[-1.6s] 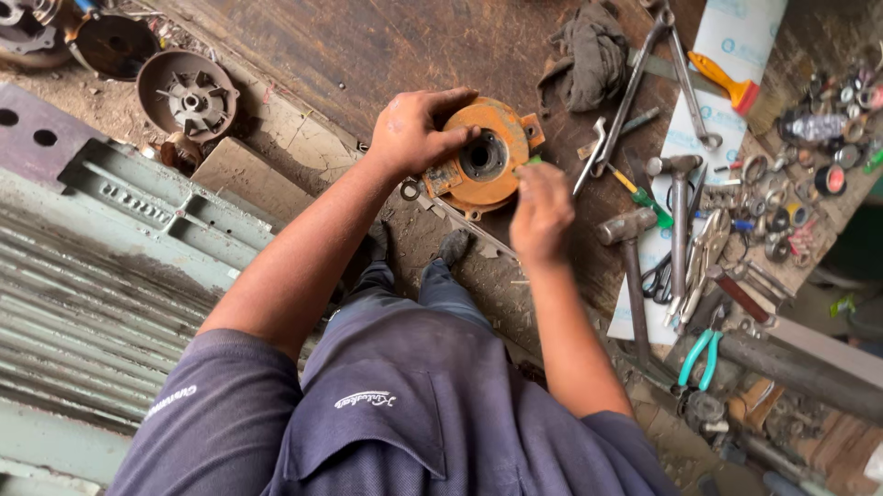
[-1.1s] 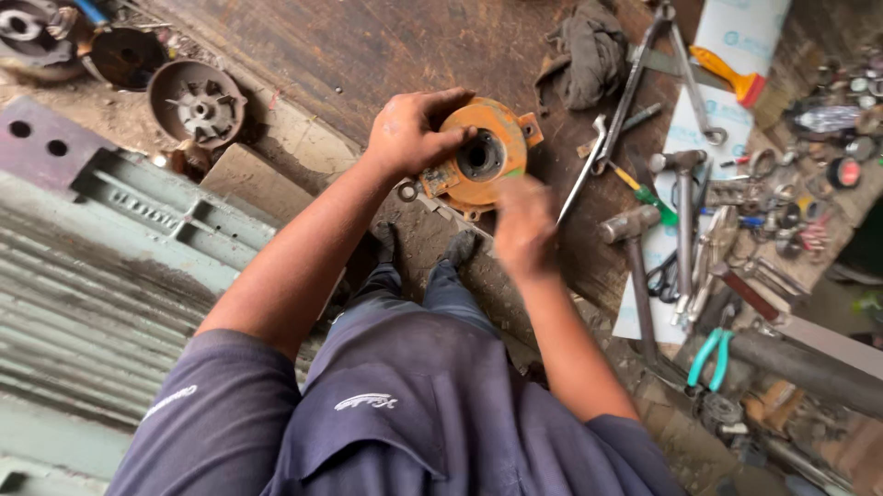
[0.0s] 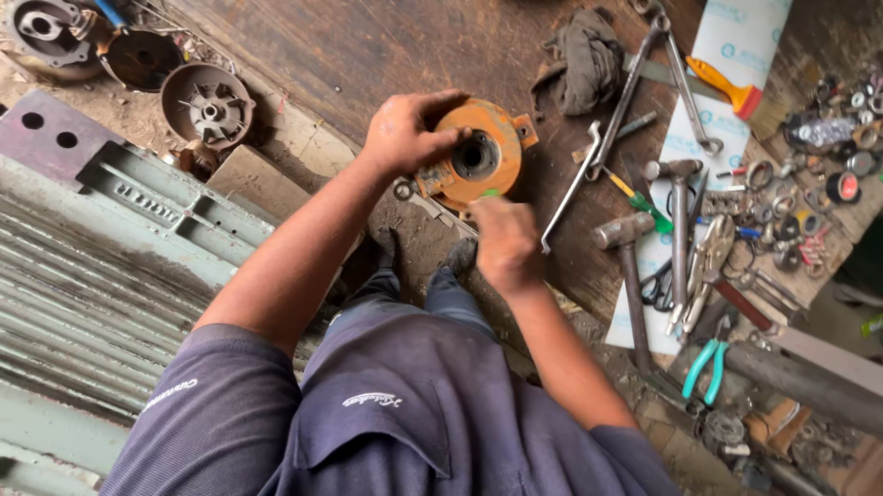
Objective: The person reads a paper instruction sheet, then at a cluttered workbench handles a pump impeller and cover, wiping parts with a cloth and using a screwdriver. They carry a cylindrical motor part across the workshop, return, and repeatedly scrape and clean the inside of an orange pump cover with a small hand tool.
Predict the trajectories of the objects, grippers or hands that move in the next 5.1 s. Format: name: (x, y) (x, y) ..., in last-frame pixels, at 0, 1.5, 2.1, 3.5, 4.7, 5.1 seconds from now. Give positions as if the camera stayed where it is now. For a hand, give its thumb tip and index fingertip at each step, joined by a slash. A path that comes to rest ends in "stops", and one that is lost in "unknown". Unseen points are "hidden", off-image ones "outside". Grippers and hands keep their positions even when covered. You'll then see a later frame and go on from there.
cylindrical motor rotor with shaft: hidden hidden hidden outside (468, 338) (643, 451)
small green piece of sandpaper: (490, 194) (462, 174) (550, 150) (558, 149) stops
round orange pump cover: (475, 154) (475, 137) (473, 112) stops
left hand: (467, 133)/(463, 93) (455, 117)/(434, 80) (395, 44)/outside outside (451, 375)/(456, 313) (643, 480)/(628, 421)
right hand: (492, 216)/(480, 199) (477, 191)/(457, 179) (535, 163)/(548, 128) (551, 224)/(562, 210) (567, 386)/(580, 373) (645, 486)/(659, 478)

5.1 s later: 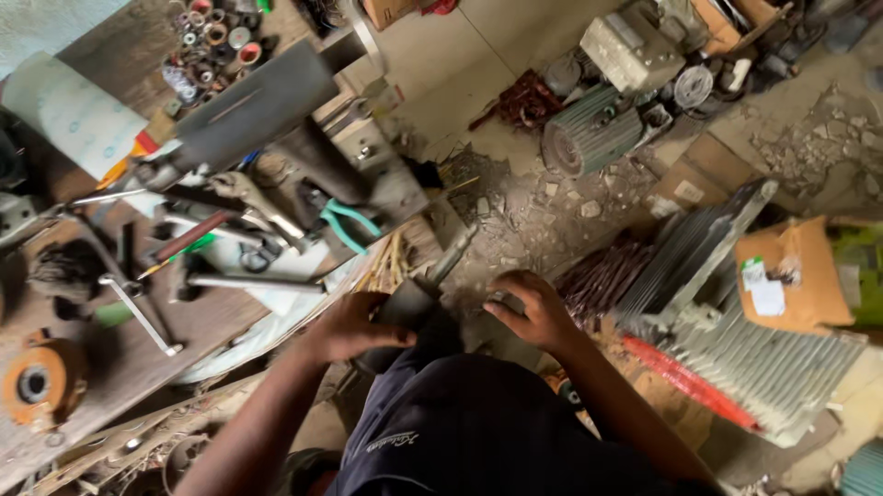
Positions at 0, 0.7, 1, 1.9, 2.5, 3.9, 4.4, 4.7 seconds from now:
cylindrical motor rotor with shaft: (400, 317) (535, 71) outside outside outside outside outside outside
left hand: (408, 338)/(395, 308) (552, 71)/(527, 85) outside/(535, 3) outside outside outside outside outside
right hand: (487, 307)/(488, 287) (634, 129)/(633, 125) outside outside outside outside outside outside

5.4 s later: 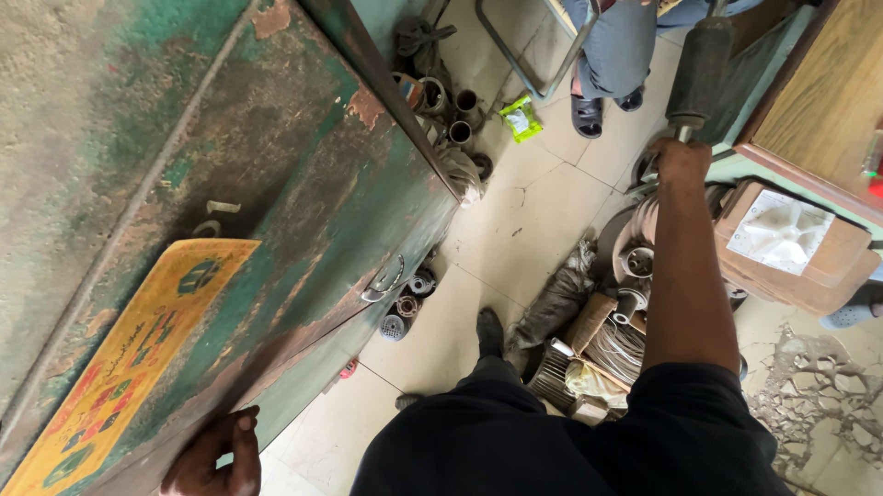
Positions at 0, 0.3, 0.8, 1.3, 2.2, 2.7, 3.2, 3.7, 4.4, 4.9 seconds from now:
left hand: (242, 419)/(246, 416) (243, 417)/(246, 415) (241, 416)/(245, 412) (242, 416)/(246, 410) (241, 413)/(244, 408) (242, 415)/(245, 410) (241, 414)/(244, 411) (238, 416)/(244, 413) (240, 416)/(244, 415) (507, 351)/(513, 322)

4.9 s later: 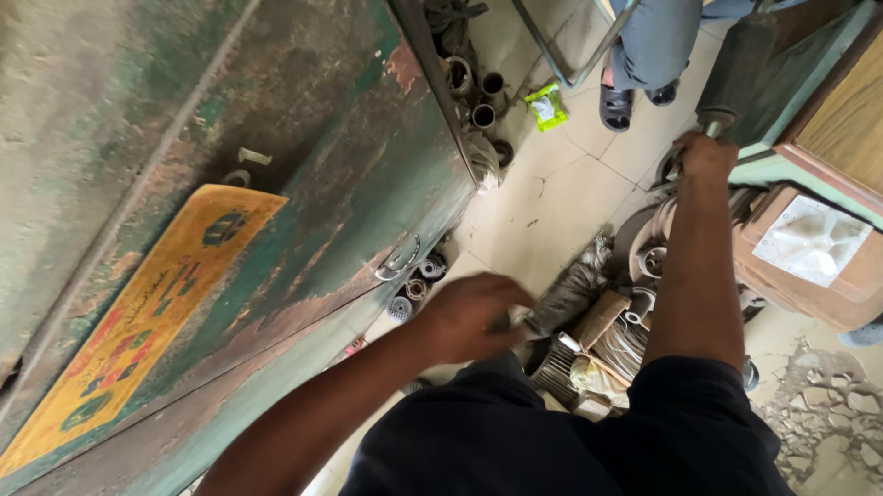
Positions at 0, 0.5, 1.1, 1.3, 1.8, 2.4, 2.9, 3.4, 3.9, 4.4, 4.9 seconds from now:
cylindrical motor rotor with shaft: (737, 68) (734, 69) (727, 67) (725, 66) (667, 184) (416, 410) outside outside outside outside outside
left hand: (524, 336)/(533, 307) (534, 314)/(561, 297) (543, 305)/(551, 293) (540, 297)/(551, 289) (500, 304)/(509, 287) (353, 411)/(361, 421) outside outside outside outside outside
right hand: (681, 133)/(686, 137) (679, 134)/(685, 142) (672, 133)/(675, 138) (668, 133)/(674, 139) (645, 235)/(651, 241) (484, 405)/(491, 386) outside/(277, 494) outside outside outside outside

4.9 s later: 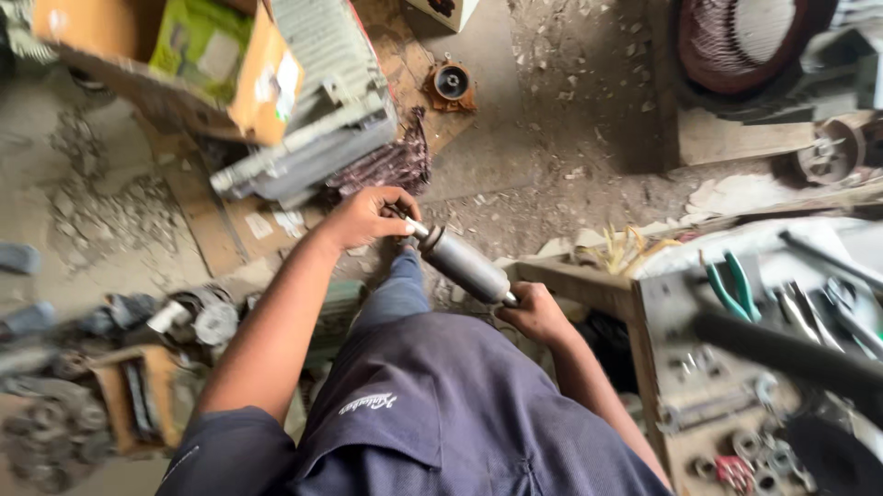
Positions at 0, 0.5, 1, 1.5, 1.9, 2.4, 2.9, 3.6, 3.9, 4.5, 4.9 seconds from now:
cylindrical motor rotor with shaft: (465, 266) (509, 134) (672, 62) (838, 79) outside outside outside outside outside stops
left hand: (409, 228)/(414, 219) (469, 95)/(475, 90) (653, 12)/(651, 21) (866, 21)/(848, 30) outside outside outside outside outside outside outside
right hand: (500, 315)/(500, 300) (533, 198)/(537, 194) (679, 130)/(681, 132) (786, 142)/(785, 149) outside outside outside outside outside outside outside

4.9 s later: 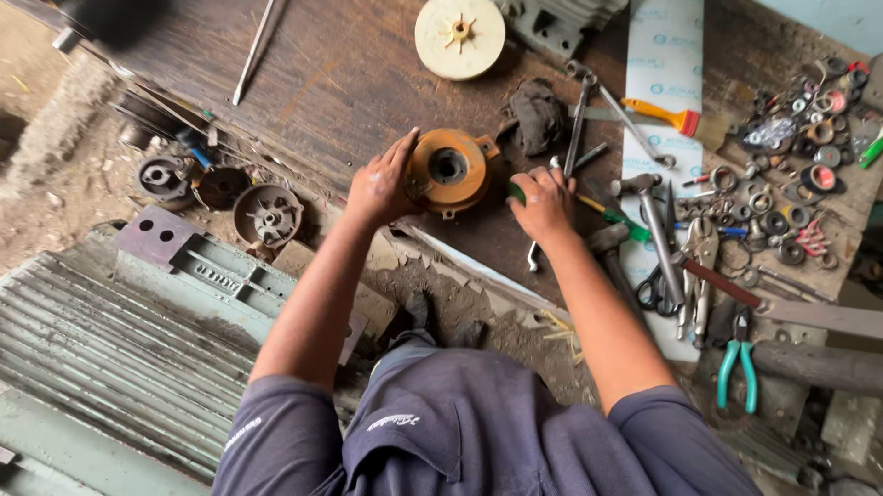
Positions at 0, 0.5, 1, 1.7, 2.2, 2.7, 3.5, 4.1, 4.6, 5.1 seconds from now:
small green piece of sandpaper: (517, 192) (465, 201) (449, 209) hidden hidden hidden hidden hidden hidden (494, 192)
left hand: (426, 215)/(413, 125) (429, 217)/(413, 140) stops
right hand: (509, 197)/(512, 176) (474, 218)/(472, 207) (470, 218)/(467, 207) (472, 221)/(473, 213) (474, 220)/(471, 210) (479, 219)/(476, 209) (478, 227)/(475, 218) (481, 230)/(478, 213) (477, 224)/(472, 214) (507, 208)/(504, 198)

